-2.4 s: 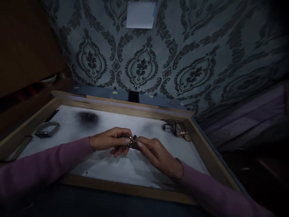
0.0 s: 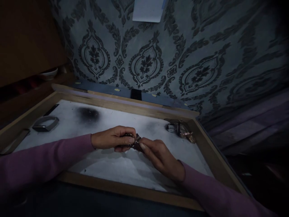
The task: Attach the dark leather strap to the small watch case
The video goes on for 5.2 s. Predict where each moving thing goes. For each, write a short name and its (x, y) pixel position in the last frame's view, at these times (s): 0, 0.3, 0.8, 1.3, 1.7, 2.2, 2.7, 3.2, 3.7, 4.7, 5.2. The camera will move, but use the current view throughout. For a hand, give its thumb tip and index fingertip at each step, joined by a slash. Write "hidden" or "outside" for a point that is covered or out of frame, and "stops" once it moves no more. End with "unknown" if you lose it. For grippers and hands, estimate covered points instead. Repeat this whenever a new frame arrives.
small round watch with dark leather strap: (132, 140) (132, 139) (128, 135) stops
left hand: (139, 140)/(132, 144) (140, 145)/(132, 145) (134, 144)/(129, 141) (132, 144)/(129, 140) (132, 143)/(129, 138) (132, 144)/(129, 138) (132, 145)/(129, 139) (133, 144)/(129, 140) (134, 143)/(128, 141) (134, 140)/(131, 142) (136, 144)/(131, 139)
right hand: (140, 145)/(144, 156) (139, 146)/(138, 155) (138, 144)/(139, 152) (138, 141)/(135, 150) (138, 142)/(139, 154) (137, 142)/(138, 155) (136, 142)/(137, 155) (136, 143)/(137, 156) (136, 142)/(137, 154) (135, 142)/(133, 149) (137, 141)/(139, 155)

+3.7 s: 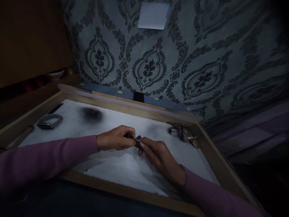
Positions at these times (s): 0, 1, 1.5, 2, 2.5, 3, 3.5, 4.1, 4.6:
right hand: (139, 143)/(139, 155) (138, 143)/(136, 150) (140, 141)/(142, 156) (141, 143)/(144, 157) (141, 143)/(142, 156) stops

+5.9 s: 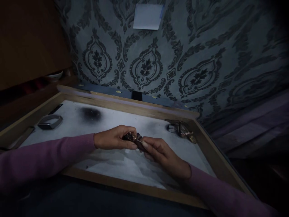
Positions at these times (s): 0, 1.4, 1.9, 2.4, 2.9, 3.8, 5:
small round watch with dark leather strap: (130, 137) (130, 134) (131, 134) (132, 136) (132, 134) (133, 129) (133, 134)
left hand: (139, 148)/(132, 143) (139, 143)/(132, 139) (140, 143)/(132, 139) (141, 145)/(134, 141) (142, 143)/(135, 140) (143, 134)/(135, 134) (142, 140)/(134, 139)
right hand: (140, 143)/(145, 154) (141, 137)/(146, 148) (141, 138)/(147, 149) (142, 141)/(149, 151) (144, 140)/(150, 151) (145, 137)/(149, 148) (143, 139)/(149, 151)

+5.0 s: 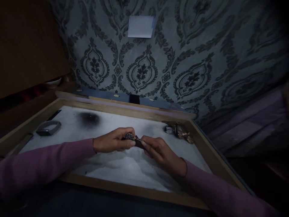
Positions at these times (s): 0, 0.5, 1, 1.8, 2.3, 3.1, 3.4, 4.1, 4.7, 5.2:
small round watch with dark leather strap: (130, 137) (130, 137) (130, 138) (133, 140) (130, 140) (128, 142) (129, 142) (128, 145) (127, 137) (127, 137)
left hand: (139, 143)/(132, 142) (138, 144)/(132, 143) (136, 145)/(131, 143) (138, 134)/(133, 144) (136, 133)/(135, 141) (135, 152)/(132, 142) (136, 152)/(134, 142) (135, 147)/(130, 150) (134, 136)/(126, 141) (132, 136)/(126, 142)
right hand: (140, 142)/(147, 154) (140, 143)/(146, 153) (139, 142)/(146, 153) (143, 144)/(144, 151) (146, 142)/(144, 150) (142, 138)/(139, 144) (141, 138)/(141, 147) (138, 142)/(138, 151) (138, 138)/(138, 149) (138, 139)/(136, 150)

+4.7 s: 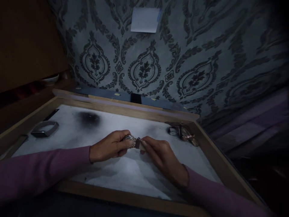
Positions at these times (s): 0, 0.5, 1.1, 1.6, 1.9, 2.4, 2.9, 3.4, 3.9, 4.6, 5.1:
small round watch with dark leather strap: (130, 140) (130, 140) (130, 141) (130, 141) (130, 140) (129, 141) (129, 141) (129, 143) (129, 147) (129, 145) (130, 148)
left hand: (138, 140)/(129, 146) (136, 140)/(129, 147) (136, 142)/(130, 147) (136, 140)/(130, 145) (137, 140)/(131, 146) (136, 141)/(130, 147) (136, 142)/(130, 147) (136, 146)/(129, 150) (140, 147)/(130, 150) (135, 148)/(129, 152) (140, 149)/(129, 151)
right hand: (142, 142)/(142, 154) (142, 143)/(140, 155) (141, 144)/(141, 156) (142, 142)/(141, 155) (142, 142)/(142, 155) (142, 144)/(141, 156) (141, 144)/(142, 157) (140, 145)/(144, 158) (141, 148)/(146, 159) (139, 148)/(145, 160) (141, 149)/(144, 159)

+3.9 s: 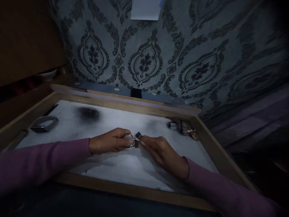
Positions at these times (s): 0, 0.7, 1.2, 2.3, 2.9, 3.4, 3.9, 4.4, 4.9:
small round watch with dark leather strap: (129, 140) (129, 139) (129, 142) (128, 141) (128, 137) (129, 136) (131, 131) (128, 126) (123, 128)
short dark strap piece with metal end: (139, 136) (138, 135) (139, 136) (139, 136) (139, 135) (141, 136) (149, 135) (142, 143) (142, 143)
left hand: (139, 140)/(129, 144) (135, 142)/(128, 145) (140, 142)/(129, 145) (136, 146)/(129, 147) (136, 140)/(130, 144) (136, 141)/(130, 142) (136, 136)/(131, 135) (131, 129)/(131, 124) (130, 134)/(128, 121)
right hand: (141, 142)/(146, 152) (139, 141)/(145, 153) (141, 143)/(144, 153) (139, 144)/(149, 155) (139, 141)/(142, 149) (137, 139)/(140, 146) (143, 131)/(147, 144) (141, 146)/(134, 144) (133, 152)/(126, 137)

